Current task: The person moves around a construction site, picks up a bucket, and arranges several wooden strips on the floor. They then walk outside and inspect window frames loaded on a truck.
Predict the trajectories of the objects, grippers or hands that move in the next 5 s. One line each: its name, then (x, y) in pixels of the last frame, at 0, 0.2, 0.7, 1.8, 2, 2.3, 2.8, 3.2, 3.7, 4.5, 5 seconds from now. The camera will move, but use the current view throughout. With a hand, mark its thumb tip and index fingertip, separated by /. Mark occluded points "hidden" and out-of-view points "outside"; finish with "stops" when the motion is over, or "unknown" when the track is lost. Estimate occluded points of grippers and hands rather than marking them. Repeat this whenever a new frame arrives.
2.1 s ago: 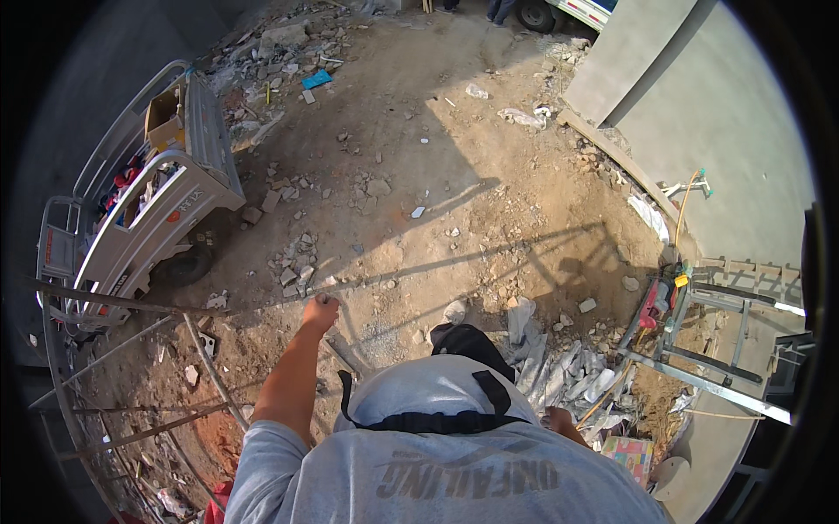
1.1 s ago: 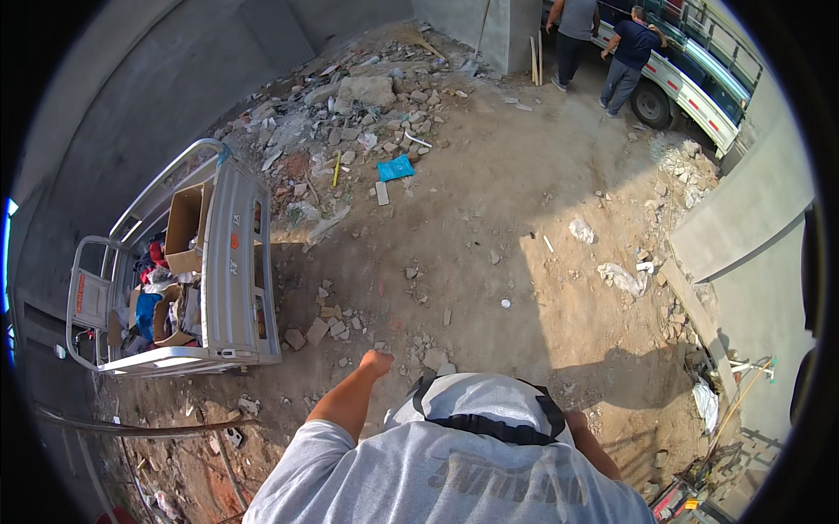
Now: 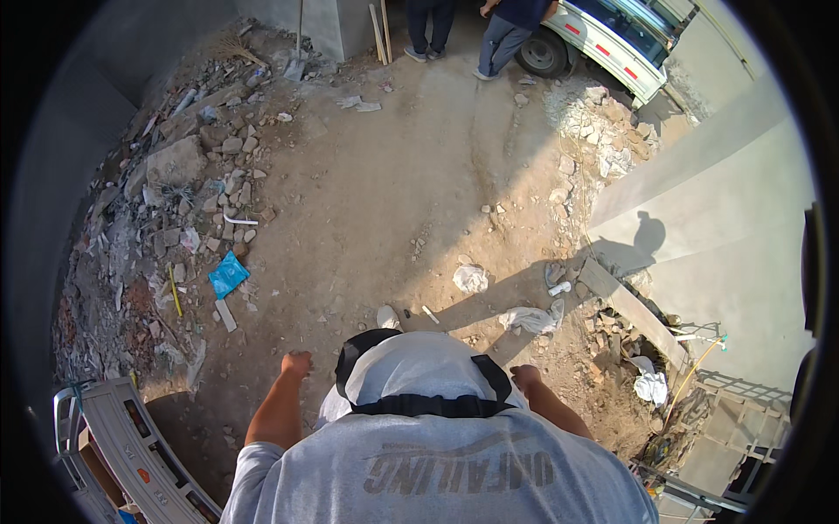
left hand: (306, 350)/(307, 355) (319, 272)/(316, 277) (317, 256)/(318, 262) (350, 85)/(348, 88) (356, 107)/(355, 110) (371, 108)/(368, 110) (409, 77)/(405, 80) (427, 83)/(422, 86) (528, 81)/(522, 83) (550, 73)/(544, 75) (576, 76)/(570, 77)
right hand: (509, 357)/(508, 361) (504, 343)/(504, 349) (503, 229)/(504, 234) (484, 157)/(483, 166) (484, 151)/(483, 159) (501, 159)/(501, 168) (509, 177)/(509, 183) (522, 191)/(518, 195) (564, 166)/(561, 169) (608, 145)/(607, 149) (641, 155)/(640, 155)

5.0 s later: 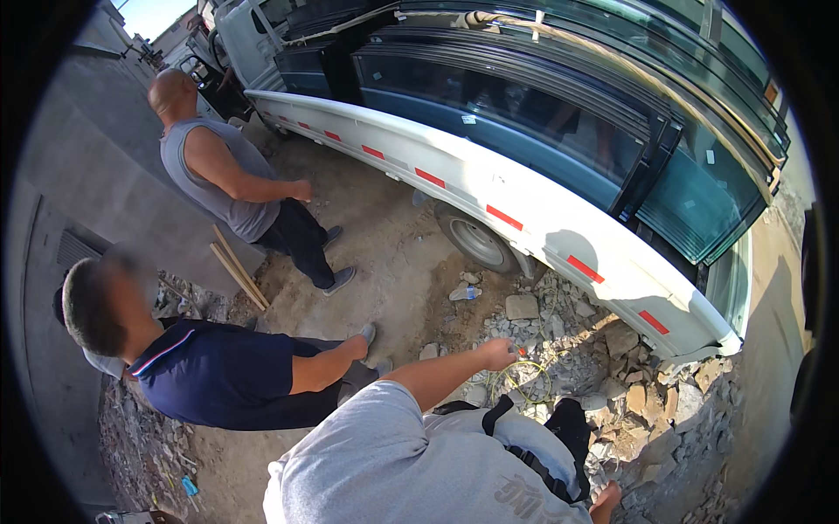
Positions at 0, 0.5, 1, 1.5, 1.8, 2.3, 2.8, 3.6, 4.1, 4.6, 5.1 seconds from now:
left hand: (512, 358)/(503, 352) (525, 244)/(513, 239) (562, 173)/(530, 156) (572, 180)/(534, 157) (574, 180)/(537, 156) (575, 181)/(538, 156) (574, 182)/(537, 158) (574, 181)/(538, 155) (565, 175)/(529, 150) (536, 157)/(497, 137) (482, 142)/(457, 126)
right hand: (613, 479)/(610, 480) (711, 326)/(713, 327) (719, 313)/(717, 318) (720, 318)/(719, 324) (720, 319)/(720, 323) (721, 321)/(721, 326) (722, 320)/(721, 327) (723, 320)/(722, 326) (718, 314)/(719, 319) (703, 294)/(702, 302) (649, 259)/(658, 261)

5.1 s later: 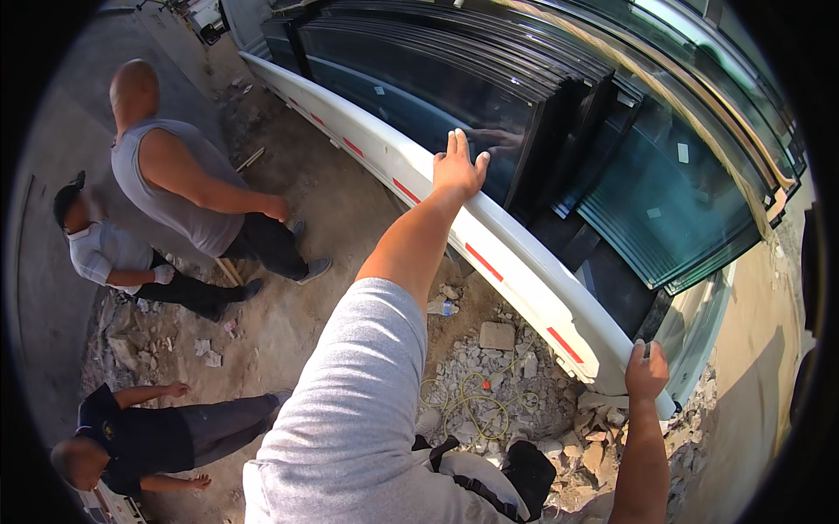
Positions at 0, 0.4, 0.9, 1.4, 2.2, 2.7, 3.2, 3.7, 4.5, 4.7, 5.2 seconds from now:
left hand: (482, 154)/(456, 128) (435, 139)/(423, 105) (393, 113)/(387, 82) (370, 90)/(363, 64) (424, 128)/(416, 91) (620, 208)/(617, 174) (696, 204)/(698, 167) unknown
right hand: (643, 343)/(652, 346) (580, 293)/(600, 294) (524, 250)/(549, 238) (479, 192)/(497, 177) (584, 314)/(607, 300) (699, 352)/(707, 334) (746, 348)/(752, 330) unknown

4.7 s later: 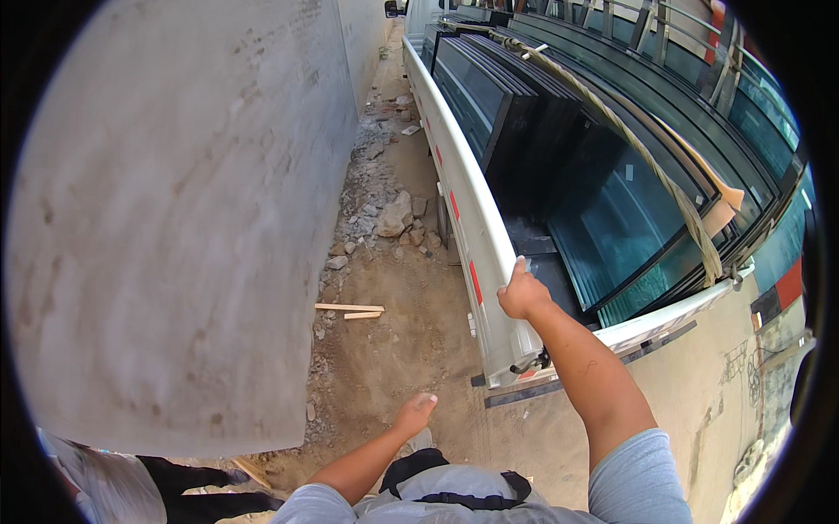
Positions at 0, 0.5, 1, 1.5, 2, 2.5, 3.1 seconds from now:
left hand: (435, 398)/(433, 397) (356, 453)/(357, 463) (394, 455)/(394, 461) (402, 421)/(395, 426) (415, 420)/(410, 428) (423, 458)/(425, 462) (491, 478)/(492, 482)
right hand: (507, 290)/(529, 263) (526, 248)/(534, 226) (603, 427)/(603, 430) (551, 390)/(549, 392) (617, 394)/(615, 399) (595, 366)/(594, 369) (602, 304)/(602, 307)

